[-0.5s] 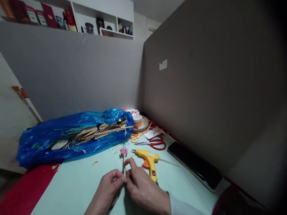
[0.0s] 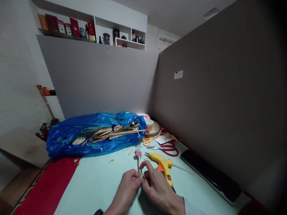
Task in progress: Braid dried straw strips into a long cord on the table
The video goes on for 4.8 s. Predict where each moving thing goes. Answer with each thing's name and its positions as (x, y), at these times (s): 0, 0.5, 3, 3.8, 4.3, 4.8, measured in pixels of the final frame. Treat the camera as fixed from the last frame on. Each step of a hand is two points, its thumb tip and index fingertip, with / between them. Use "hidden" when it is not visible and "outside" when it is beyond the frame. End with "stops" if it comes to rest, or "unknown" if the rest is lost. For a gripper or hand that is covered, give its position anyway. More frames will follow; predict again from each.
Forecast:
braided straw cord with pink clip: (140, 170) (139, 169) (137, 177) stops
small bunch of straw strips: hidden hidden (149, 185) (145, 186) (145, 187) (143, 184)
right hand: (158, 180)/(153, 171) (158, 183)/(154, 176) (157, 174)/(158, 173) (155, 174)/(161, 174) stops

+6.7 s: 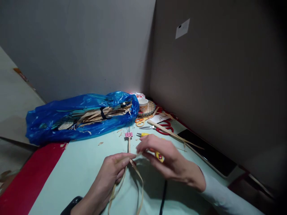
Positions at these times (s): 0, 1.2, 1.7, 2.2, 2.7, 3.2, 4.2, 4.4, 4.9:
single straw strip: (139, 174) (140, 167) (139, 168) (139, 169) (139, 173) (136, 173) hidden hidden hidden
left hand: (146, 156)/(147, 157) (146, 155)/(145, 156) (145, 156)/(148, 156) (145, 154)/(149, 158) (146, 155)/(146, 156) (145, 154)/(144, 155) (145, 155)/(145, 163) (146, 156)/(146, 166) (146, 156)/(145, 161)
right hand: (158, 152)/(154, 156) (153, 156)/(158, 169) (156, 176)/(155, 175) (156, 179)/(163, 187) (152, 159)/(159, 169) (146, 156)/(147, 162) (149, 160)/(149, 170) (149, 174)/(145, 174) (141, 181)/(140, 179)

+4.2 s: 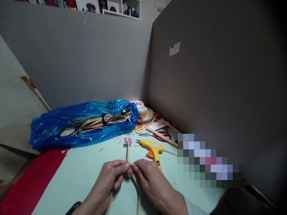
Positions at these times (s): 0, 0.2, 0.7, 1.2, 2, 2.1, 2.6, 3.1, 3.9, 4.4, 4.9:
left hand: (144, 161)/(144, 169) (145, 162)/(145, 172) (146, 162)/(145, 167) (144, 162)/(140, 171) (143, 160)/(138, 175) (143, 160)/(138, 174) (141, 167)/(143, 167) (138, 166)/(140, 168) (141, 169)/(143, 178) (148, 161)/(145, 172) (143, 164)/(144, 179)
right hand: (148, 165)/(148, 177) (148, 180)/(144, 180) (140, 187)/(139, 186) (139, 165)/(141, 168) (139, 163)/(141, 173) (138, 164)/(140, 173) (143, 162)/(143, 172) (142, 161)/(143, 171) (142, 162)/(145, 171) (144, 160)/(144, 159) (146, 167)/(143, 165)

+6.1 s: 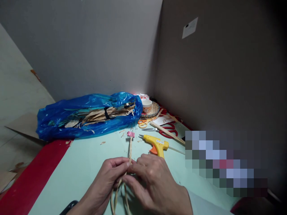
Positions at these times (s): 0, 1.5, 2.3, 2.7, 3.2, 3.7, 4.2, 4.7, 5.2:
left hand: (146, 160)/(148, 161) (145, 191)/(155, 186) (149, 165)/(147, 169) (148, 164)/(141, 173) (147, 168)/(141, 176) (146, 166)/(142, 171) (147, 168)/(142, 167) (149, 178)/(146, 194) (142, 163)/(141, 171)
right hand: (140, 172)/(142, 173) (144, 165)/(147, 169) (142, 162)/(145, 165) (146, 168)/(147, 172) (145, 178)/(147, 183) (147, 162)/(146, 166) (145, 166)/(146, 174) (146, 166)/(151, 178) (144, 166)/(142, 179)

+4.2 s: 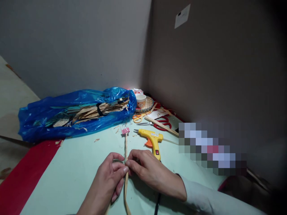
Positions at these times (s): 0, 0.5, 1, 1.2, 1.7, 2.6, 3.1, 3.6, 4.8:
left hand: (143, 162)/(138, 161) (145, 171)/(142, 187) (138, 158)/(137, 166) (145, 159)/(142, 163) (143, 161)/(141, 171) (145, 165)/(142, 168) (142, 168)/(140, 180) unknown
right hand: (141, 160)/(142, 168) (142, 161)/(147, 171) (140, 161)/(138, 173) (141, 162)/(141, 171) (142, 175)/(144, 181) (140, 162)/(141, 171) (144, 165)/(143, 170) (141, 165)/(142, 170) (140, 180)/(140, 187)

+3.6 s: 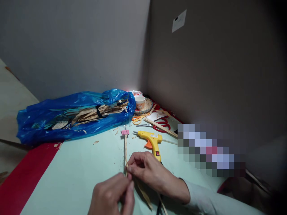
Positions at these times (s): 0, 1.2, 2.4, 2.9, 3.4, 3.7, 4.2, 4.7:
right hand: (140, 168)/(141, 173) (140, 183)/(140, 190) (141, 167)/(144, 183) (138, 169)/(141, 176) (141, 171)/(142, 168) (144, 173)/(143, 166) (149, 185)/(150, 196) (147, 180)/(145, 171)

